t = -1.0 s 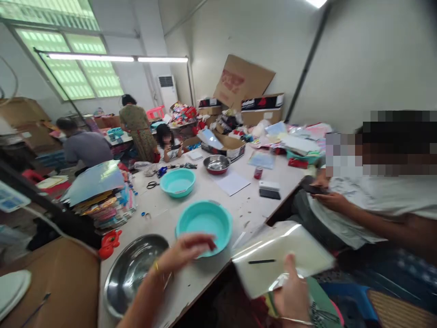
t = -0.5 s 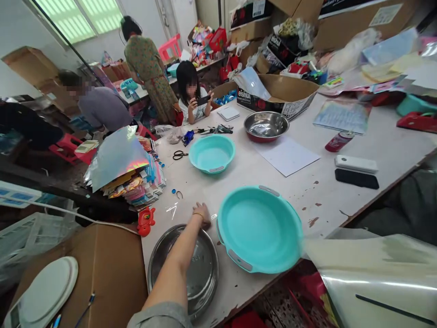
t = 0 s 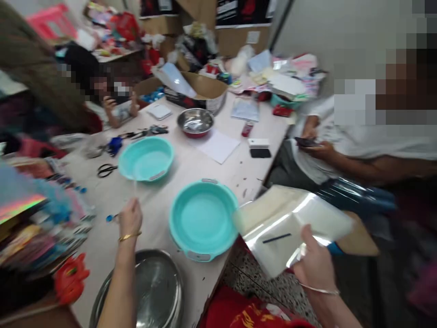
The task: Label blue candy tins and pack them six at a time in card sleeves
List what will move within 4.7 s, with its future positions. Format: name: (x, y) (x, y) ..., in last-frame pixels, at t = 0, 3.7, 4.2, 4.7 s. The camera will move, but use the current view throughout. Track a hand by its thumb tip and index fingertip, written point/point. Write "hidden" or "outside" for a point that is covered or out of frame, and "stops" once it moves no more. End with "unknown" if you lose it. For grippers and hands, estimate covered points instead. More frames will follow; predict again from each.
clear plastic sheet: (290, 228) outside hidden hidden
left hand: (149, 198)/(147, 191) outside unknown
right hand: (303, 229)/(294, 225) outside unknown

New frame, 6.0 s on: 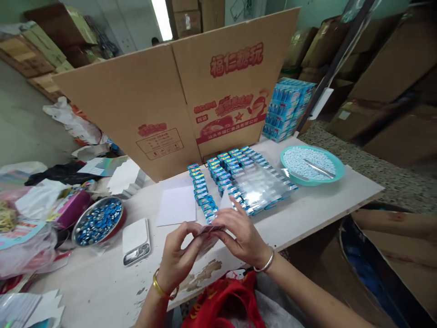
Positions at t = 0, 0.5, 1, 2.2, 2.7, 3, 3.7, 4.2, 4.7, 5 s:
holographic sticker sheet: (213, 228) (209, 260) (270, 235) (219, 253) (208, 239) (206, 232) (203, 225) (202, 225) (200, 220) (200, 220)
holographic label strip: hidden hidden hidden hidden hidden hidden hidden hidden (196, 198) (207, 193)
left hand: (204, 235)/(202, 237) (201, 238)/(204, 225) (247, 218)/(241, 222) (200, 224)/(195, 221) (192, 213)/(190, 208) (192, 207)/(192, 212) (193, 206)/(192, 202) (200, 205)/(202, 203) (195, 201)/(194, 205) (205, 194)/(204, 200)
right hand: (216, 233)/(209, 222) (216, 236)/(211, 223) (255, 214)/(254, 221) (203, 222)/(207, 227) (198, 210)/(201, 213) (193, 206)/(198, 209) (199, 196)/(204, 203) (199, 197)/(204, 204) (206, 190)/(204, 196) (213, 191)/(217, 198)

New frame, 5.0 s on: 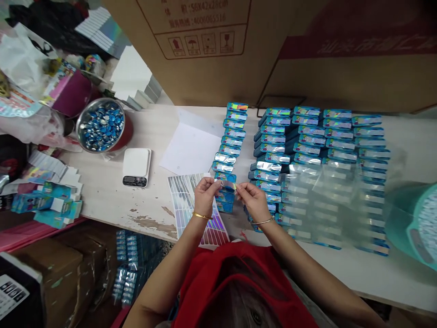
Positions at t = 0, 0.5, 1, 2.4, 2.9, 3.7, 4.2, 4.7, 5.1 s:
holographic sticker sheet: (198, 210) (198, 210) (198, 210) (189, 217) (188, 219) (186, 210) stops
holographic label strip: (226, 184) (233, 177) (228, 176) (227, 179) stops
holographic label strip: hidden hidden hidden hidden hidden (211, 200) (231, 190) stops
left hand: (221, 180)/(215, 184) (224, 175)/(223, 178) (224, 176)/(217, 170) (189, 187)/(195, 183) (187, 188)/(190, 181) (203, 200)/(199, 203) (224, 188)/(221, 191) (225, 186)/(218, 179) (215, 184)/(207, 174)
right hand: (238, 184)/(237, 191) (243, 178)/(243, 184) (238, 180)/(239, 180) (196, 178)/(199, 184) (194, 180)/(196, 185) (232, 185)/(222, 187) (241, 190)/(243, 196) (240, 189)/(241, 190) (241, 190)/(241, 195)

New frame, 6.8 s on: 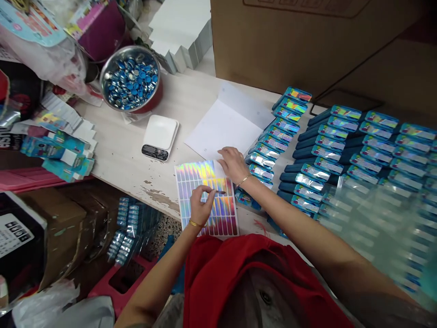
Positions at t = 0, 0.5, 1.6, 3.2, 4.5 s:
holographic label strip: (218, 192) (263, 202) (257, 191) hidden (261, 190)
holographic label strip: hidden hidden hidden (225, 203) (262, 202)
left hand: (215, 190)/(213, 192) (254, 198)/(248, 200) (256, 187)/(236, 171) (220, 200)/(214, 202) (253, 196)/(250, 198)
right hand: (222, 160)/(219, 157) (275, 206)/(272, 213) (268, 202)/(259, 205) (251, 189)/(243, 183) (271, 205)/(268, 210)

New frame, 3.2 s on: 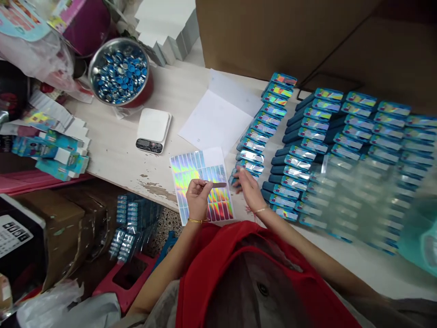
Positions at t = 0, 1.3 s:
holographic label strip: (217, 185) (252, 184)
left hand: (212, 182)/(206, 185) (244, 179)/(241, 181)
right hand: (240, 171)/(234, 167) (260, 185)/(259, 191)

